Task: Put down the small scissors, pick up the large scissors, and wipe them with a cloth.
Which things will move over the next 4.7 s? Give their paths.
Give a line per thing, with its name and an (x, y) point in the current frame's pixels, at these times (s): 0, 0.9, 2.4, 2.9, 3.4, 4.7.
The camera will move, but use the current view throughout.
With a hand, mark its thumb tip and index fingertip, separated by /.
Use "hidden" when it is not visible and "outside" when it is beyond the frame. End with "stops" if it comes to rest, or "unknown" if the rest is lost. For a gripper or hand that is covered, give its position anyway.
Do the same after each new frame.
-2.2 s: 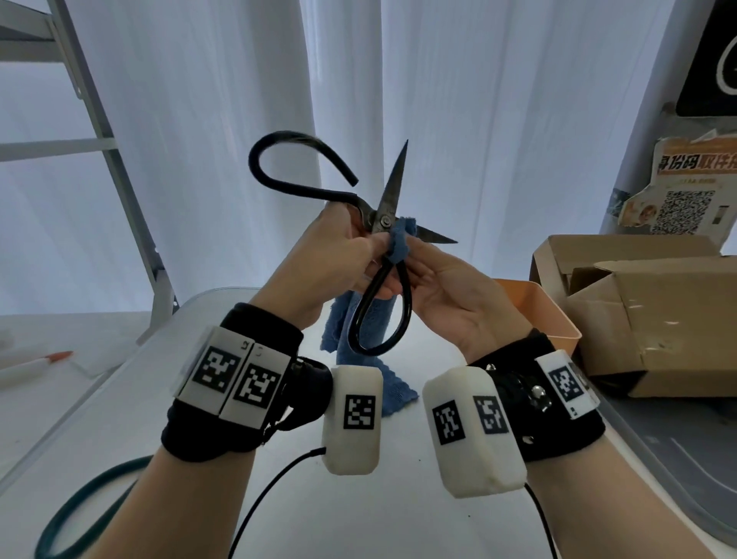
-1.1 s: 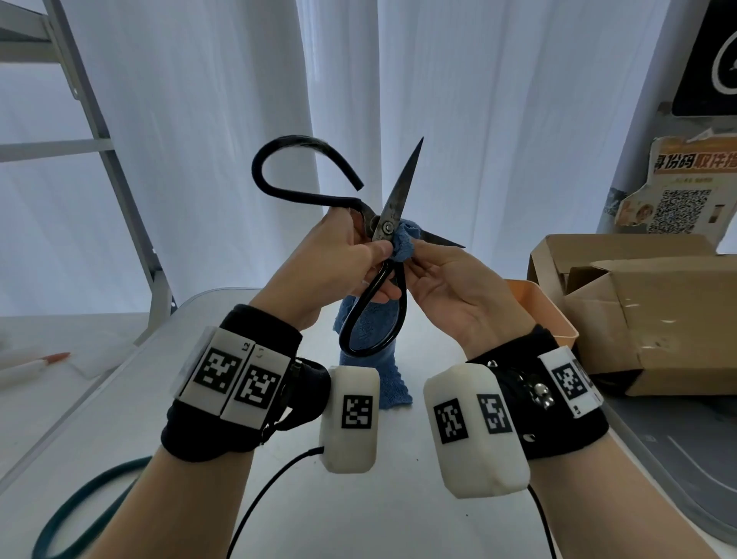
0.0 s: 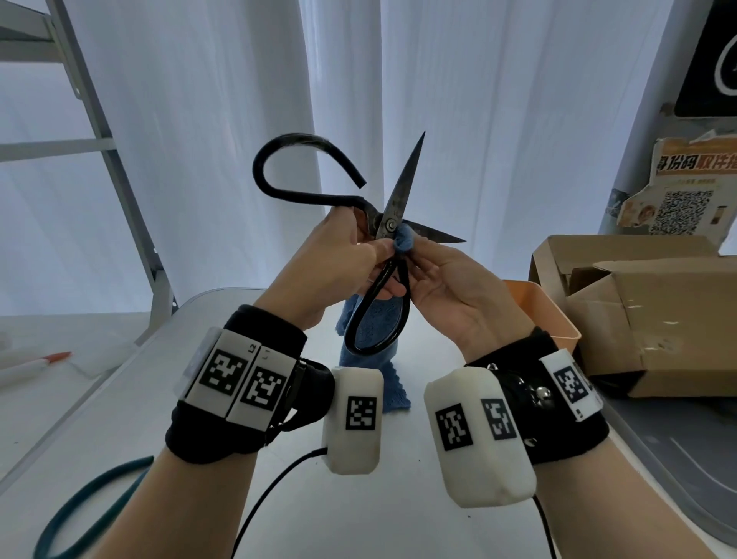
large black-handled scissors: (389, 225) (391, 224) (376, 216) (335, 197) (325, 197) (313, 203)
blue cloth: (375, 323) (385, 323) (412, 324) (411, 321) (371, 397) (390, 370)
left hand: (392, 239)/(386, 238) (393, 241)/(391, 240) (377, 233)/(374, 231) (339, 212)/(338, 216) (329, 213)/(325, 209) (316, 216)/(312, 215)
right hand: (402, 233)/(392, 229) (426, 228)/(412, 224) (444, 218)/(443, 221) (462, 232)/(443, 232) (405, 303)/(387, 307) (398, 305)/(405, 308)

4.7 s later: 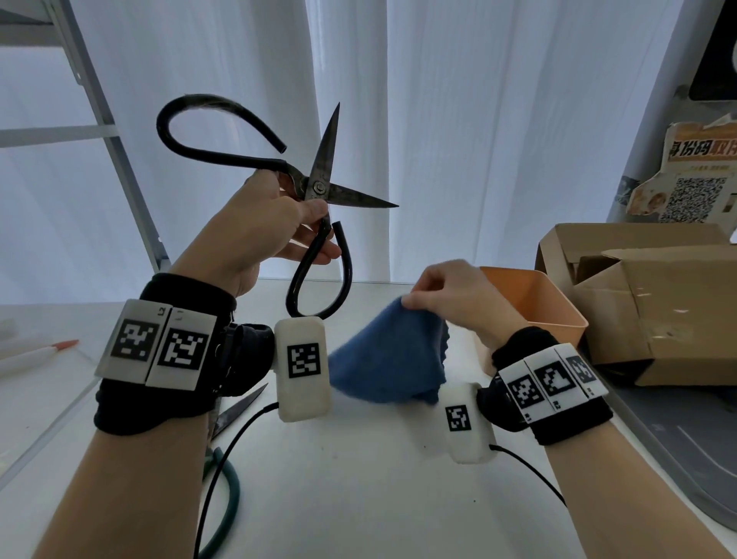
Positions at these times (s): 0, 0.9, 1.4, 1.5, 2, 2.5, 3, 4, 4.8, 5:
large black-handled scissors: (318, 188) (368, 227) (370, 229) (375, 229) (374, 227) (379, 230) (377, 231) (372, 233) (358, 226) (356, 223)
blue cloth: (395, 357) (392, 340) (392, 315) (391, 323) (394, 310) (398, 320) (393, 317) (393, 331) (398, 339) (395, 340)
left hand: (322, 201)/(317, 201) (358, 231)/(357, 230) (361, 233)/(363, 224) (365, 233)/(366, 225) (364, 232)/(367, 225) (370, 234)/(372, 223) (369, 235)/(370, 226) (365, 235)/(368, 226) (347, 229)/(349, 223) (345, 228)/(347, 223)
right hand: (403, 293)/(410, 296) (388, 259)/(400, 241) (387, 253)/(390, 233) (378, 251)/(391, 239) (371, 246)/(392, 236) (381, 253)/(382, 235) (381, 260)/(383, 231) (383, 270)/(381, 243) (378, 266)/(382, 252) (377, 266)/(380, 252)

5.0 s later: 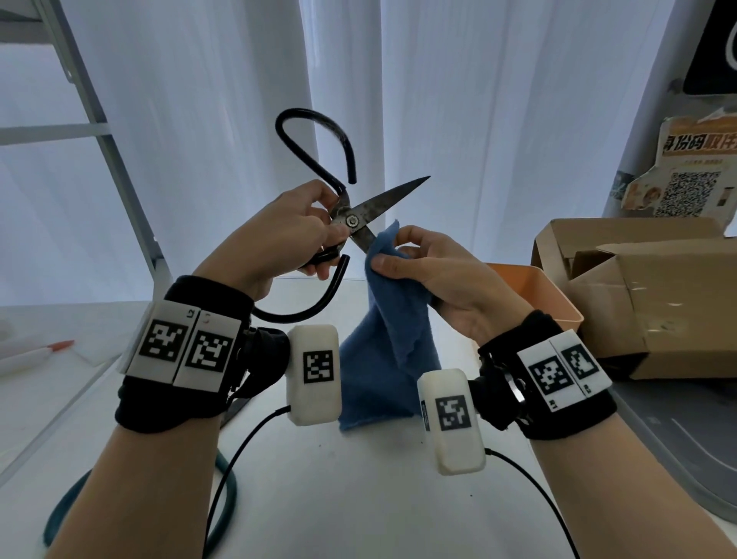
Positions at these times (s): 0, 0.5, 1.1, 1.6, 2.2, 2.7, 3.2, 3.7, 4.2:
large black-handled scissors: (351, 220) (337, 217) (314, 207) (345, 227) (372, 237) stops
blue cloth: (391, 337) (388, 337) (396, 329) (381, 314) (385, 321) stops
left hand: (340, 225)/(342, 220) (326, 221)/(329, 216) (305, 212)/(307, 207) (334, 232)/(337, 226) (362, 241)/(368, 230) stops
right hand: (373, 263)/(376, 248) (377, 267)/(376, 252) (397, 245)/(393, 253) (397, 242)/(370, 245) (376, 261)/(379, 235) (378, 253)/(373, 243) (373, 260)/(370, 245) (374, 268)/(371, 243) (375, 269)/(372, 242)

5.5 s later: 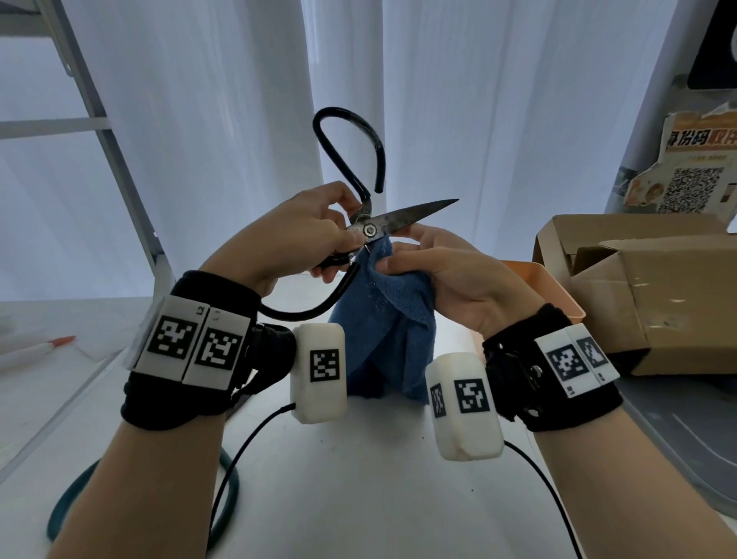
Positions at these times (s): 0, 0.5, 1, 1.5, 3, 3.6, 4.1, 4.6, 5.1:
large black-handled scissors: (368, 229) (370, 229) (362, 223) (339, 210) (275, 188) (293, 193) (296, 198) (338, 213) (356, 219)
blue cloth: (388, 323) (394, 321) (392, 321) (392, 323) (415, 313) (369, 356) (376, 351) (419, 310) (399, 340)
left hand: (361, 234)/(365, 225) (360, 234)/(362, 225) (352, 227)/(354, 218) (330, 216)/(332, 209) (267, 193)/(267, 185) (282, 196)/(282, 187) (289, 199)/(288, 193) (332, 221)/(329, 209) (339, 233)/(346, 211)
right hand: (377, 266)/(366, 239) (373, 261)/(373, 244) (371, 264)/(373, 243) (376, 272)/(374, 245) (417, 237)/(423, 233) (384, 343)/(386, 345) (390, 319)/(394, 319) (411, 190)/(375, 237) (373, 223)/(351, 245)

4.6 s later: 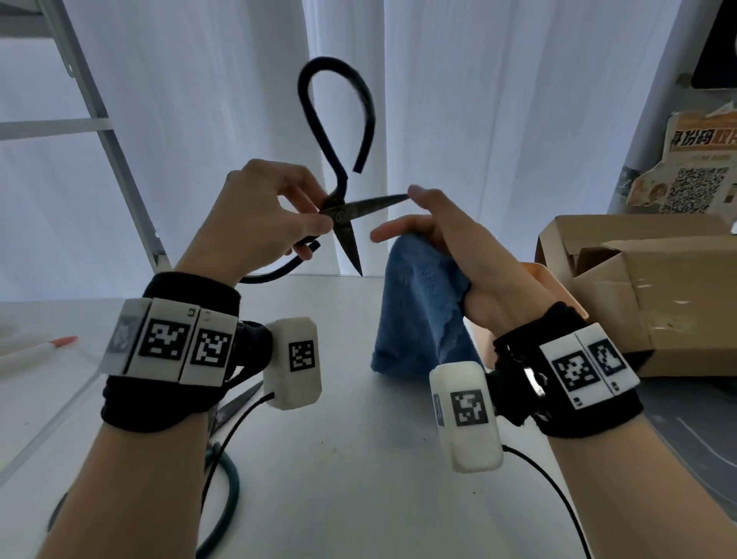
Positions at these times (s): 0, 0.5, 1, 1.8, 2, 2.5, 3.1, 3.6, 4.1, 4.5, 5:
large black-handled scissors: (339, 213) (357, 219) (368, 196) (347, 200) (324, 187) (349, 209) (365, 217) (379, 225) (375, 228) (371, 229) (376, 226)
blue cloth: (420, 311) (399, 341) (395, 337) (398, 342) (404, 342) (399, 269) (380, 315) (384, 323) stops
left hand: (332, 221)/(330, 210) (339, 234)/(347, 212) (341, 197)/(338, 234) (343, 190)/(334, 186) (321, 178)/(307, 162) (347, 212)/(344, 184) (364, 219)/(360, 190) (379, 228)/(377, 200) (373, 233)/(374, 203) (371, 234)/(371, 204) (373, 231)/(377, 202)
right hand: (412, 190)/(376, 238) (374, 224)/(352, 246) (381, 221)/(362, 230) (366, 229)/(349, 245) (388, 232)/(375, 250) (424, 212)/(408, 195) (386, 234)/(379, 234) (382, 258)/(376, 244) (382, 261)/(372, 245) (380, 259)/(370, 248) (375, 254)/(370, 243)

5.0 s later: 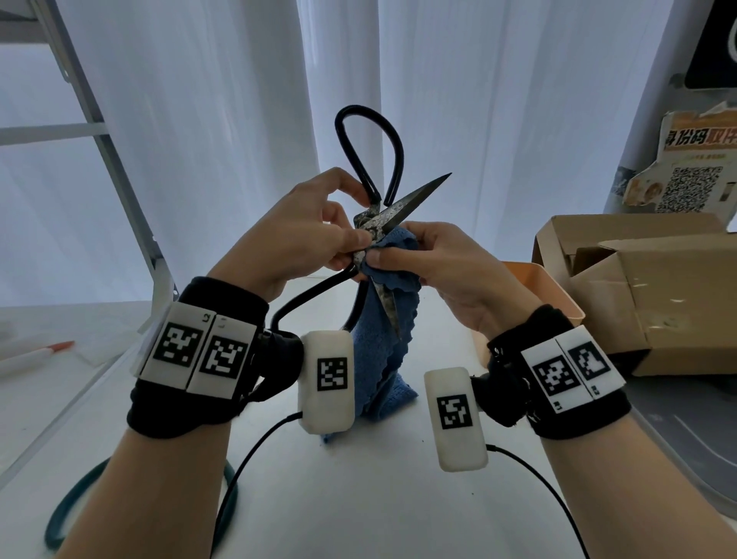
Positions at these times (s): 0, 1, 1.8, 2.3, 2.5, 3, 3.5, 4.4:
large black-handled scissors: (372, 228) (363, 224) (363, 219) (360, 219) (362, 218) (366, 216) (351, 220) (365, 218)
left hand: (369, 233)/(372, 204) (361, 225)/(362, 194) (360, 219)/(362, 188) (359, 217)/(367, 213) (361, 219)/(365, 214) (364, 216)/(372, 213) (347, 219)/(354, 212) (361, 219)/(367, 215)
right hand: (371, 256)/(366, 245) (368, 245)/(362, 249) (360, 247)/(372, 265) (362, 239)/(370, 255) (365, 260)/(365, 258) (356, 249)/(405, 259) (388, 212)/(377, 228) (373, 244)/(373, 246)

